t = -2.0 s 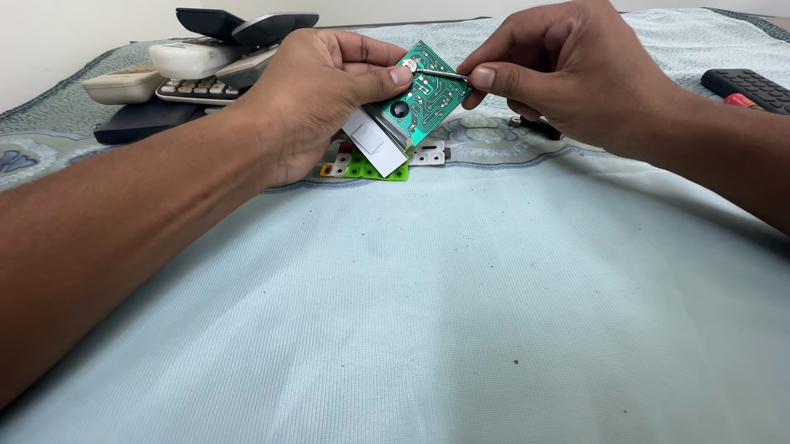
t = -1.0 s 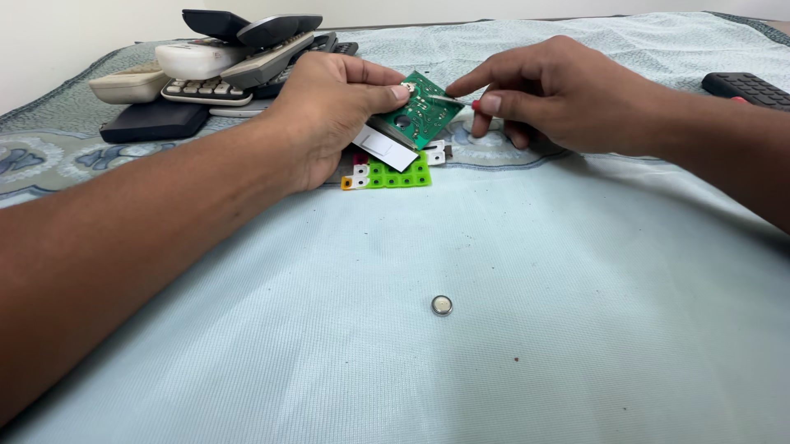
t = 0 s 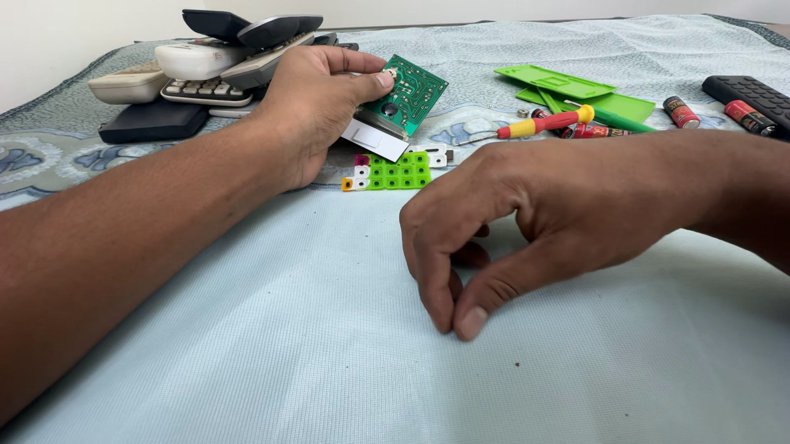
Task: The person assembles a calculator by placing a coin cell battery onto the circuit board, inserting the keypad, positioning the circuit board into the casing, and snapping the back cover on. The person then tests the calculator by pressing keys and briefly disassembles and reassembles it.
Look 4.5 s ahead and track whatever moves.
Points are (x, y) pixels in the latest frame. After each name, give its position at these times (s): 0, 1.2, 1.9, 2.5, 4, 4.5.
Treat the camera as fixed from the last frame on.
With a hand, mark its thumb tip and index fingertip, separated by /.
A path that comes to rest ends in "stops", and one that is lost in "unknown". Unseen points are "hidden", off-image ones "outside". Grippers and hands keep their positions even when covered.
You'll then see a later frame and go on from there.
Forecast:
green circuit board with LCD display: (409, 96) (415, 99) (417, 98) (416, 98) (442, 117) (449, 117)
silver coin cell battery: (442, 299) (442, 299) (442, 299) hidden (463, 78) (460, 72)
left hand: (388, 76)/(388, 75) (399, 79)/(401, 72) (400, 80)/(403, 70) (397, 79)/(400, 68) (442, 97)/(439, 61) (437, 97)/(449, 82)
right hand: (464, 345)/(454, 335) (461, 97)/(472, 108) (467, 111)/(465, 113) (453, 174)/(472, 158) (480, 59)/(471, 61) (479, 58)/(475, 59)

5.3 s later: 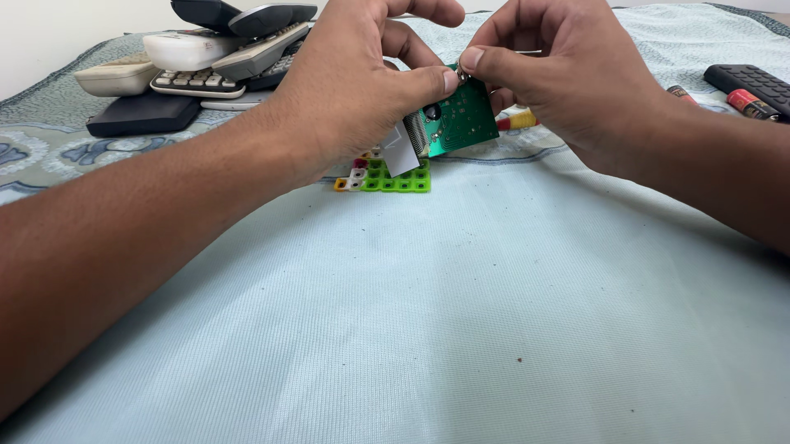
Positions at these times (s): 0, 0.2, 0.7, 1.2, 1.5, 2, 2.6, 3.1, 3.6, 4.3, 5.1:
green circuit board with LCD display: (454, 116) (457, 117) (453, 121) (444, 107) (448, 109) (448, 116) (452, 89) (456, 45) (445, 57) (411, 64) (390, 73)
silver coin cell battery: (462, 72) (462, 74) (460, 82) (447, 66) (450, 68) (452, 78) (453, 57) hidden hidden hidden hidden
green rubber keypad: (388, 180) (388, 180) (388, 180) (388, 180) (388, 180) (388, 180) (388, 180) (388, 180) (388, 180) (388, 180) (421, 173)
left hand: (460, 75)/(460, 9) (449, 81)/(450, 16) (453, 86)/(448, 27) (434, 72)/(431, 26) (435, 73)/(430, 24) (438, 81)/(430, 52) (419, 22)/(419, 36) outside/(388, 11) (395, 6)/(404, 25) (370, 14)/(368, 5) (330, 14)/(356, 7)
right hand: (467, 59)/(469, 62) (466, 57)/(472, 64) (474, 69)/(463, 66) (460, 88)/(451, 58) (461, 88)/(452, 68) (459, 98)/(454, 74) (467, 63)/(462, 53) (470, 58)/(458, 54) (471, 48)/(452, 57) (467, 55)/(454, 90) (417, 199)/(408, 174)

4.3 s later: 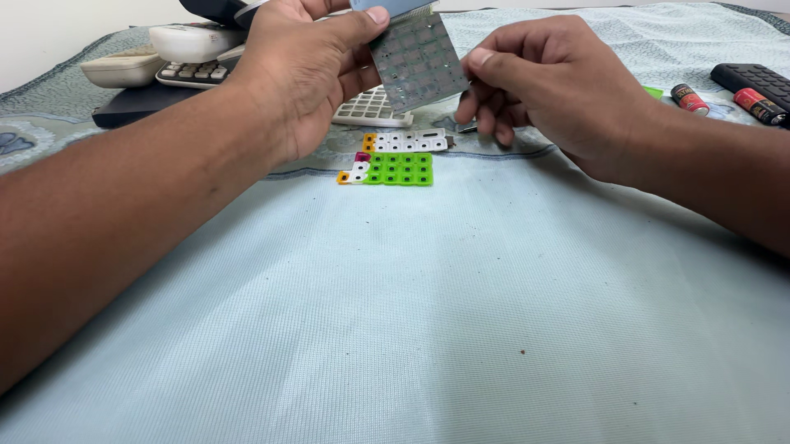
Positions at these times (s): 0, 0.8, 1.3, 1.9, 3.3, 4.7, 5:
green circuit board with LCD display: (417, 62) (395, 71) (391, 73) (410, 74) (452, 89) (461, 61) (464, 59)
green rubber keypad: (391, 169) (427, 169) (438, 164) (472, 108) (460, 151) stops
white calculator front casing: (368, 107) (368, 107) (368, 107) (368, 107) (396, 90) (464, 48) (467, 46)
left hand: (377, 11)/(376, 3) (337, 11)/(362, 5) (331, 14)/(361, 10) (351, 27)/(369, 13) (419, 116)/(349, 33) (462, 108)/outside (461, 100)/outside
right hand: (473, 53)/(460, 88) (422, 195)/(413, 171) (421, 180)/(419, 135) (479, 71)/(469, 34) (493, 30)/(486, 14) outside/(471, 13) (515, 2)/(464, 17)

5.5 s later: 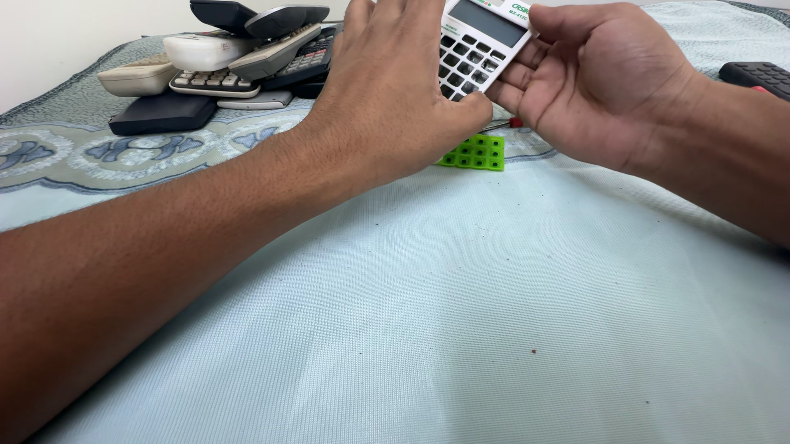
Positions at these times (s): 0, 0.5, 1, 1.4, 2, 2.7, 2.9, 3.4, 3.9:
green circuit board with LCD display: (469, 64) (470, 65) (465, 68) (448, 84) (448, 71) (466, 75) (472, 88) (457, 113) (457, 113)
green rubber keypad: (472, 153) (472, 153) (472, 153) (472, 153) (472, 153) (472, 153) (472, 153) (459, 147) (484, 71)
white calculator front casing: (473, 54) (475, 56) (469, 60) (452, 72) (440, 63) (369, 58) (358, 34) (354, 15) (358, 22)
left hand: (462, 110)/outside (464, 112)/outside (460, 0)/outside (438, 22)/(439, 51) (414, 19)/(424, 45) outside/(403, 10) outside/(396, 8) outside outside
right hand: (538, 0)/(489, 14) (538, 3)/(492, 15) outside/(493, 13) outside/(481, 12) (510, 30)/(471, 40) (538, 4)/(509, 25) (519, 62)/(513, 60) (458, 171)/(475, 129) (493, 62)/(484, 40)

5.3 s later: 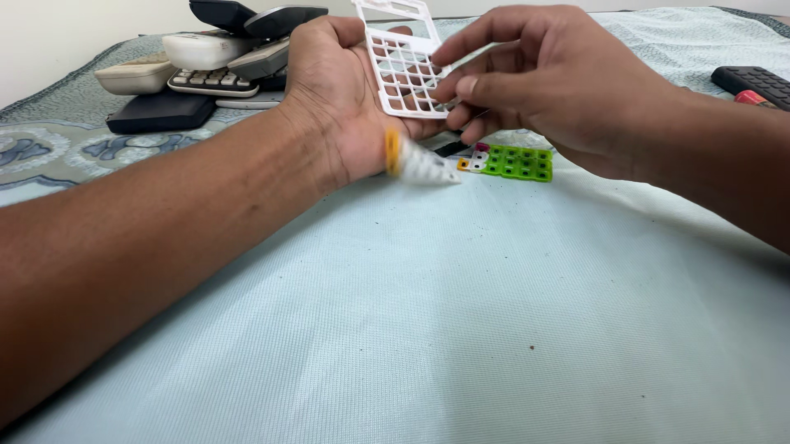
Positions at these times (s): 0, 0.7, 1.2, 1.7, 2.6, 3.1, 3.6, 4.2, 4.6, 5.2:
green rubber keypad: (510, 163) (510, 163) (510, 163) (510, 163) (510, 163) (518, 169) (479, 79) (470, 101) (466, 103) (403, 60)
white and orange rubber keypad: (420, 160) (428, 126) (438, 83) (428, 86) (400, 86) (368, 73) (399, 87) (427, 103) (421, 113) (364, 62)
white calculator front casing: (402, 59) (387, 49) (448, 68) (446, 67) (411, 62) (382, 56) (416, 69) (450, 80) (444, 73) (377, 48)
left hand: (366, 21)/(440, 24) (338, 13)/outside (400, 24)/(479, 27) outside/(480, 29) (380, 26)/(433, 30) (357, 21)/(394, 25) (378, 24)/(432, 40) (452, 37)/(467, 49) (453, 64)/(463, 29) outside
right hand: (465, 85)/(445, 69) (442, 137)/(428, 125) (451, 107)/(445, 44) (444, 106)/(438, 50) (447, 123)/(430, 97) (489, 172)/(486, 143) (494, 51)/(488, 42) (476, 71)/(480, 38) (483, 77)/(491, 27) (550, 63)/(540, 64)

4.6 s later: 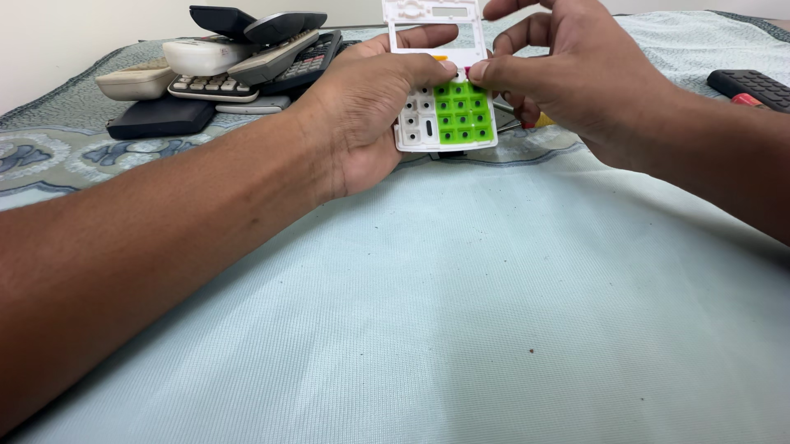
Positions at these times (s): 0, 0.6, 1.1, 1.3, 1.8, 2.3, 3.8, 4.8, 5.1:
green circuit board with LCD display: (505, 121) (505, 121) (477, 120) (471, 115) (468, 94) (446, 96) (434, 101) (443, 123) (401, 90)
silver coin cell battery: hidden hidden hidden hidden hidden (472, 121) (471, 105) (474, 136) (431, 96)
green rubber keypad: (463, 106) (400, 64) (406, 84) (403, 83) (399, 82) hidden hidden (488, 132) hidden
white and orange rubber keypad: (418, 116) (362, 66) (366, 81) (363, 82) (359, 81) (396, 100) hidden hidden hidden
white calculator front casing: (441, 76) (374, 51) (381, 63) (380, 63) (378, 63) (396, 79) (438, 83) (447, 102) (403, 77)
left hand: (450, 67)/(460, 33) outside/(391, 3) (329, 22)/(403, 25) (327, 23)/(399, 25) (325, 19)/(407, 22) (358, 24)/(455, 44) (421, 33)/(470, 38) (427, 40)/(464, 50) (357, 17)/(430, 35)
right hand: (480, 80)/(487, 30) (547, 64)/(537, 66) (516, 103)/(514, 94) (520, 74)/(490, 82) (512, 62)/(503, 52) (455, 8)/outside (441, 20)/(449, 23) (483, 50)/(468, 52) (507, 39)/(489, 41)

